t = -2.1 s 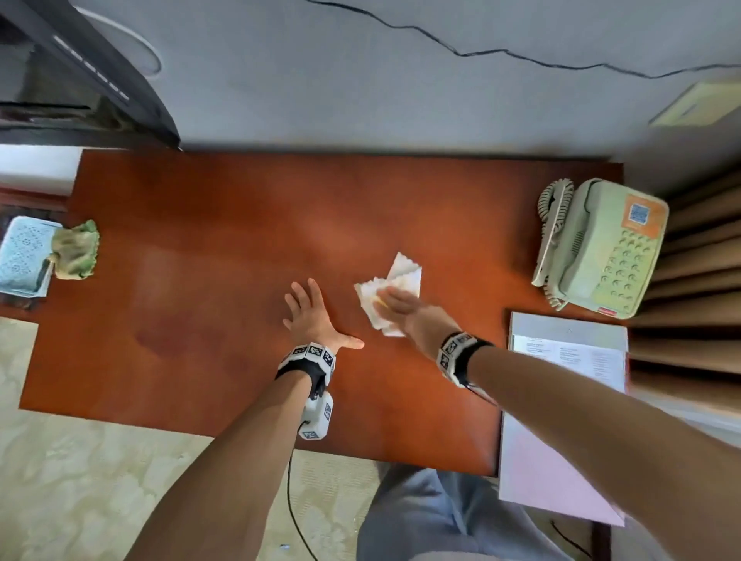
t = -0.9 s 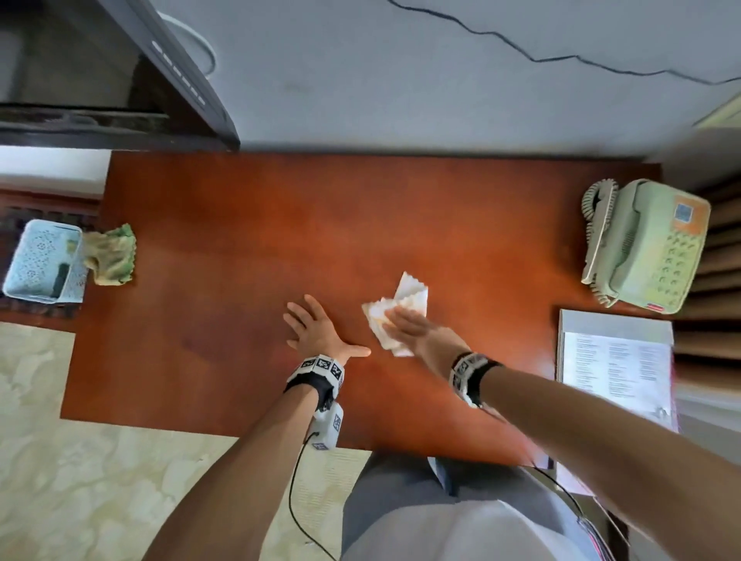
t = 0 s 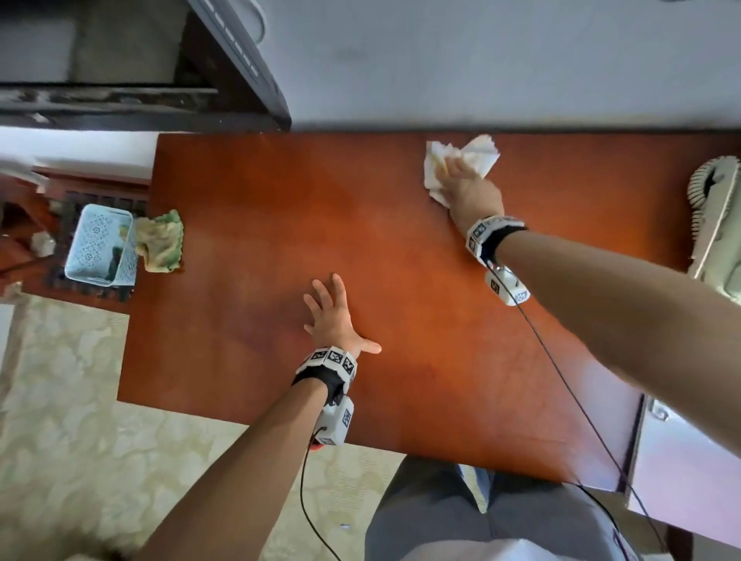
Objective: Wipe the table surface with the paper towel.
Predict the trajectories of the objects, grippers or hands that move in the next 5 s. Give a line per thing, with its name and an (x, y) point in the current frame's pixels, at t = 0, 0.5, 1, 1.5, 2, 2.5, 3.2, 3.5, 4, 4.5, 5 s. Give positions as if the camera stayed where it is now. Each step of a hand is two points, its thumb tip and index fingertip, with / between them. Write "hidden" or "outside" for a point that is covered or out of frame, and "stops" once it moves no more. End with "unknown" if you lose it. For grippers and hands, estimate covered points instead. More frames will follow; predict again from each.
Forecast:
white paper towel: (459, 165) (413, 362) (449, 165) (426, 146) (352, 342) (398, 139) (339, 324) (331, 305) (356, 140) (301, 276) (275, 254)
left hand: (378, 351)/(333, 278) (380, 352)/(332, 277) (324, 335)/(295, 254) (317, 332)/(295, 254) (315, 333)/(296, 255) (305, 329)/(288, 249) (304, 337)/(280, 257) (274, 342)/(252, 259) (275, 325)/(260, 244) (266, 334)/(249, 246) (232, 347)/(212, 262)
right hand: (451, 196)/(438, 166) (441, 393)/(399, 373) (451, 191)/(427, 157) (423, 174)/(409, 140) (382, 370)/(339, 355) (392, 160)/(380, 133) (362, 347)/(321, 332) (350, 324)/(314, 310) (361, 159)/(338, 128) (320, 305)/(286, 281) (296, 273)/(261, 262)

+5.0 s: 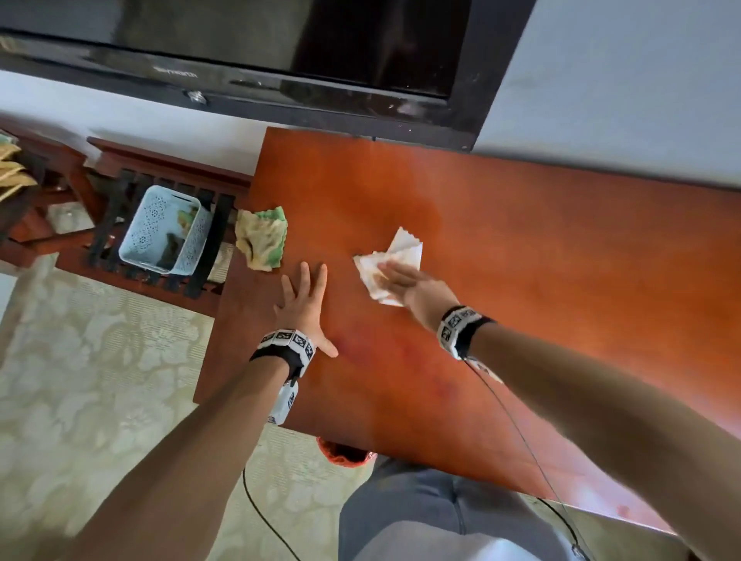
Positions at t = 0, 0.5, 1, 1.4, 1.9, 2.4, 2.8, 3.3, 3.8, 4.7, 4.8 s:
white paper towel: (390, 267) (416, 162) (357, 346) (345, 369) (339, 279) (223, 292) (201, 376) (283, 324) (422, 186) (522, 179) (533, 178)
left hand: (336, 359)/(322, 267) (336, 357)/(321, 267) (327, 376)/(297, 300) (279, 398)/(247, 320) (209, 343)/(206, 366) (162, 359)/(173, 380) (158, 350)/(170, 351) (248, 346)/(247, 299) (273, 357)/(306, 280) (316, 331)/(342, 257) (315, 331)/(341, 258)
right hand: (409, 288)/(376, 273) (411, 188)/(391, 161) (375, 369)/(341, 351) (359, 387)/(328, 371) (338, 309)/(321, 274) (236, 309)/(214, 287) (230, 404)/(194, 391) (297, 357)/(273, 329) (410, 205)/(410, 180) unknown

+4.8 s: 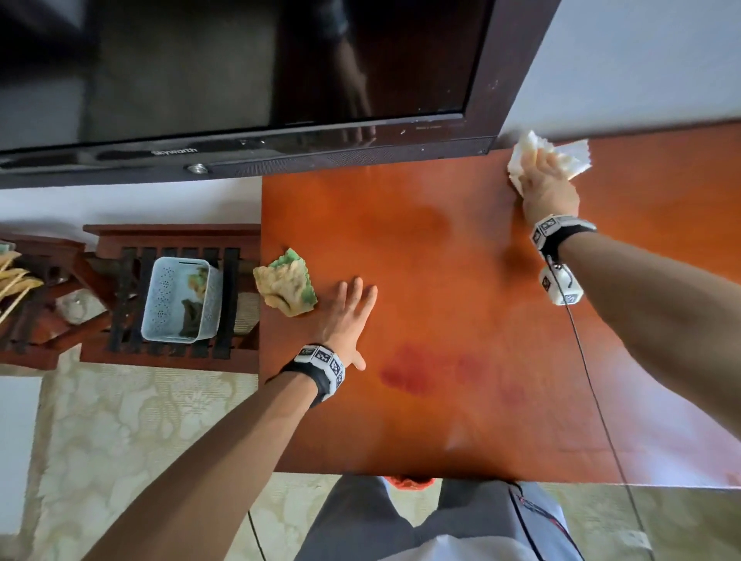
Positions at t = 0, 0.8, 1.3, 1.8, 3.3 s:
white paper towel: (545, 161) (307, 182) (283, 181) (331, 198) (285, 303)
yellow-green rag: (286, 283) (286, 283) (274, 297) (227, 290) (282, 262)
left hand: (363, 368)/(370, 287) (303, 331)/(300, 285) (265, 332)/(278, 314) (208, 308)/(206, 290) (259, 301)/(270, 284)
right hand: (524, 181)/(518, 155) (307, 192)/(292, 169) (295, 200)/(266, 187) (344, 225)/(314, 210) (317, 263)/(316, 273)

